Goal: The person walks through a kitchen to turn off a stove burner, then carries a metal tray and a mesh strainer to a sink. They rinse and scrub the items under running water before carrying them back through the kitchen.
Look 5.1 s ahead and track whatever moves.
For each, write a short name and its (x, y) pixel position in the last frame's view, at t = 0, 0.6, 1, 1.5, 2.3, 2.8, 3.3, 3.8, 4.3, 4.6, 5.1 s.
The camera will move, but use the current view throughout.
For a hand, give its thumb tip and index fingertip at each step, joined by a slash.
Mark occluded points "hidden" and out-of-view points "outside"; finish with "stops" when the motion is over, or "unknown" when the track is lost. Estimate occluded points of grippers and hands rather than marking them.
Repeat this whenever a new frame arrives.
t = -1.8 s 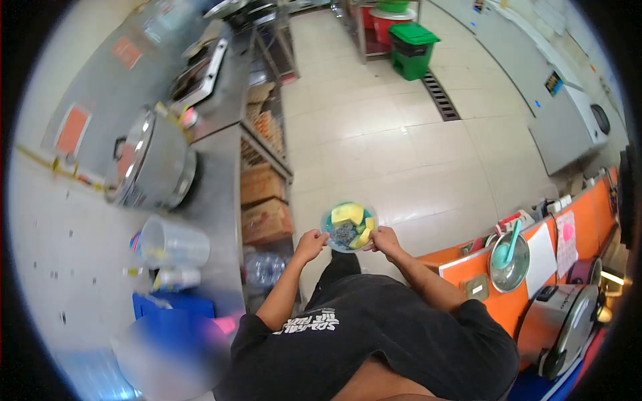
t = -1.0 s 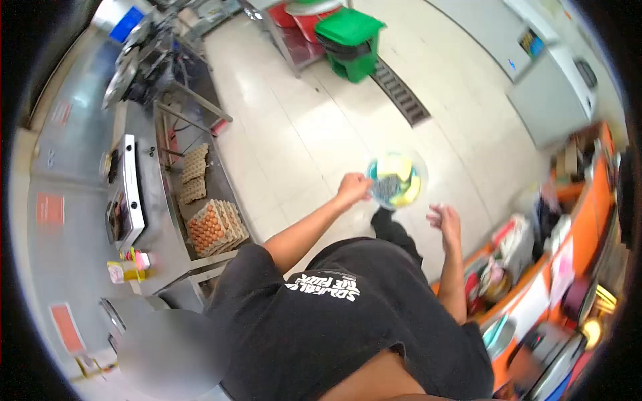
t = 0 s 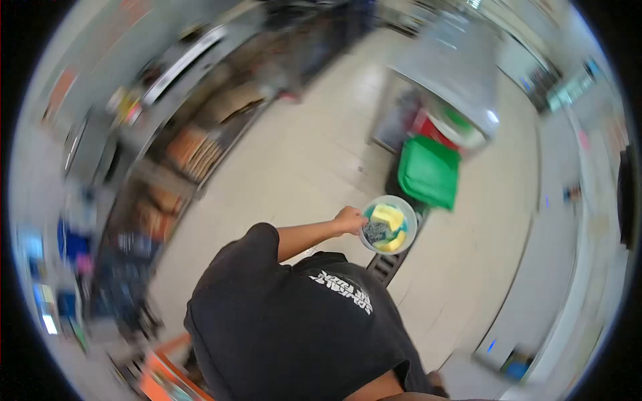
clear plastic tub with sponges and scourer: (387, 225) (277, 164) (262, 103) (264, 61) (279, 62) (299, 72) (308, 82) (293, 43) (281, 8) (278, 12) (277, 12)
left hand: (365, 222)/(362, 226) (266, 175)/(268, 180) (254, 112)/(256, 115) (261, 68)/(261, 71) (282, 69)/(283, 71) (308, 77)/(309, 79) (319, 86)/(320, 87) (299, 48)/(304, 49) (279, 11)/(281, 13) (274, 15)/(277, 17) outside
right hand: (426, 367)/(432, 364) (369, 142)/(371, 143) (337, 77)/(340, 81) (319, 9)/(322, 10) (312, 10)/(317, 11) (314, 15)/(316, 14) (314, 12)/(316, 11) (310, 13)/(314, 12) (317, 16)/(318, 16) (346, 40)/(347, 39) (351, 49)/(354, 51)

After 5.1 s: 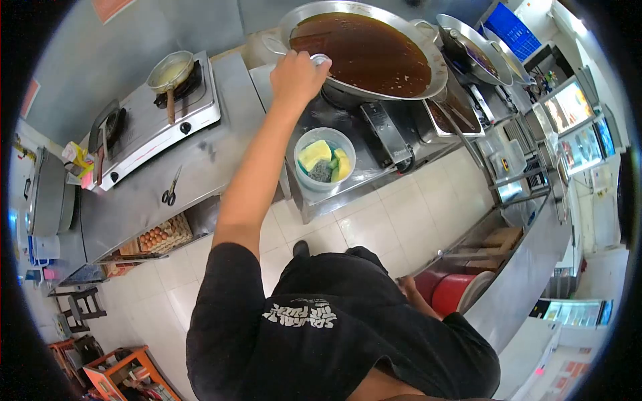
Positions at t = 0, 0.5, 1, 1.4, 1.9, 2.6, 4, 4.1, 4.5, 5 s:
clear plastic tub with sponges and scourer: (324, 158) (324, 158) (324, 158) (324, 158) (336, 162) (309, 193) (446, 269) (446, 268) (446, 266) (445, 263)
left hand: (326, 66)/(307, 66) (333, 68)/(316, 57) (324, 56)/(312, 51) (333, 58)/(321, 50) (317, 175)/(323, 187) (314, 213)/(308, 217) (450, 273)/(447, 272) stops
right hand: (396, 278)/(399, 281) (392, 282)/(393, 287) (396, 280)/(396, 284) (404, 288)/(404, 290) (430, 276)/(429, 279) (495, 148)/(495, 151) (489, 130)/(490, 129) (490, 129)/(491, 129) (490, 124)/(490, 128) (488, 130)/(490, 130)

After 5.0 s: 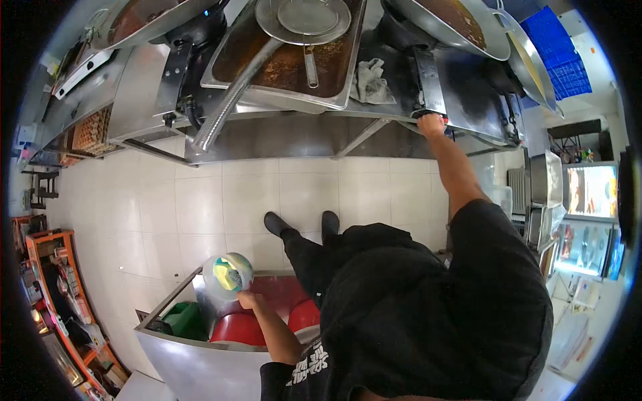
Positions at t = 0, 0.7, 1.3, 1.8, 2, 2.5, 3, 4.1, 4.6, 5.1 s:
clear plastic tub with sponges and scourer: (228, 276) (230, 274) (233, 268) (226, 268) (227, 266) (217, 277) (231, 277) (207, 282) (133, 263) (109, 270)
left hand: (236, 287)/(239, 285) (239, 287)/(243, 284) (242, 284)/(246, 280) (238, 285)/(241, 283) (237, 285)/(241, 282) (232, 297)/(235, 293) (240, 295)/(246, 293) (216, 304)/(222, 303) (137, 285)/(142, 286) (110, 290)/(114, 290)
right hand: (421, 125)/(426, 127) (425, 121)/(430, 126) (427, 117)/(424, 125) (424, 123)/(427, 125) (423, 123)/(425, 124) (422, 120)/(432, 126) (421, 119)/(431, 127) (367, 154)/(374, 151) (163, 129)/(178, 129) (159, 121)/(160, 130)

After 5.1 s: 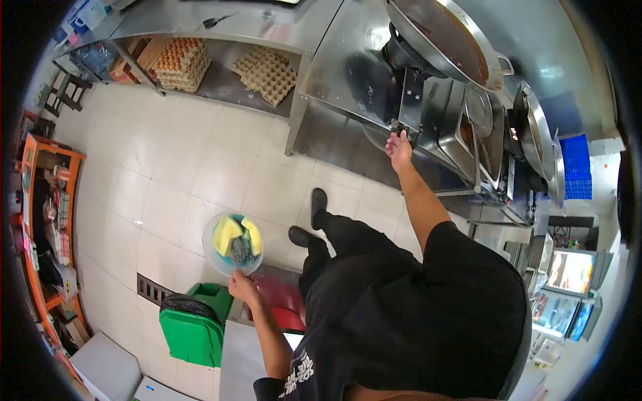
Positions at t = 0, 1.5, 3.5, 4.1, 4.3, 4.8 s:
clear plastic tub with sponges and scourer: (234, 243) (134, 152) (233, 147) (267, 191) (270, 193) (259, 199)
left hand: (236, 271)/(243, 271) (125, 171)/(127, 175) (230, 174)/(224, 175) (263, 220)/(268, 219) (267, 221)/(274, 219) (259, 232)/(262, 234)
right hand: (403, 131)/(392, 135) (407, 135)/(398, 130) (500, 212)/(495, 212) (507, 196)/(505, 194) (506, 197)/(504, 195) (455, 218)/(453, 220)

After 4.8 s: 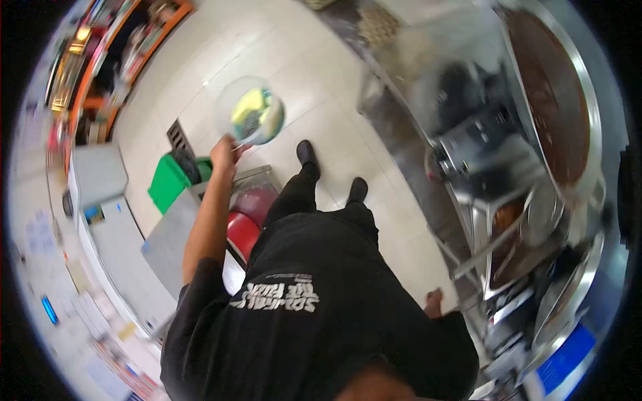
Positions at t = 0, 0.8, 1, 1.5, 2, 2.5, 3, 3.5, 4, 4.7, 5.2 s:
clear plastic tub with sponges and scourer: (251, 111) (127, 117) (117, 130) (107, 180) (103, 226) (108, 265) (143, 308) (182, 361) (230, 391) outside outside
left hand: (230, 136)/(233, 139) (127, 132)/(130, 133) (119, 143)/(120, 142) (109, 182)/(110, 181) (105, 231)/(104, 230) (107, 262)/(107, 259) (141, 304)/(140, 301) (180, 358)/(179, 356) (229, 390)/(228, 387) outside outside
right hand: (436, 286)/(433, 286) (263, 46)/(268, 46) (213, 35)/(217, 34) (97, 132)/(100, 129) (113, 134)/(114, 129) (107, 245)/(107, 242) (124, 261)/(125, 260) (167, 326)/(167, 325) (211, 368)/(212, 368) outside outside

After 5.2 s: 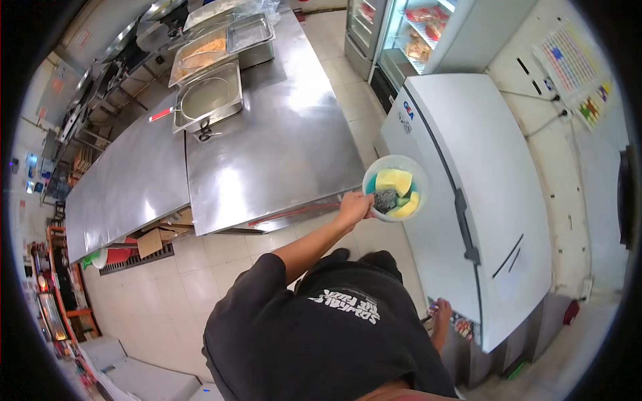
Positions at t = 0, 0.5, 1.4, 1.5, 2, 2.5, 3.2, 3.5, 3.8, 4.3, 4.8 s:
clear plastic tub with sponges and scourer: (394, 187) (401, 85) (336, 13) (335, 6) outside outside outside outside outside outside outside
left hand: (372, 199)/(370, 205) (390, 97)/(391, 104) (328, 18)/(330, 22) (326, 10)/(329, 14) outside outside outside outside outside outside outside
right hand: (443, 298)/(439, 298) (481, 139)/(478, 140) (374, 19)/(374, 23) (370, 12)/(370, 16) outside outside outside outside outside (434, 11)/(433, 10) (471, 9)/(473, 12)

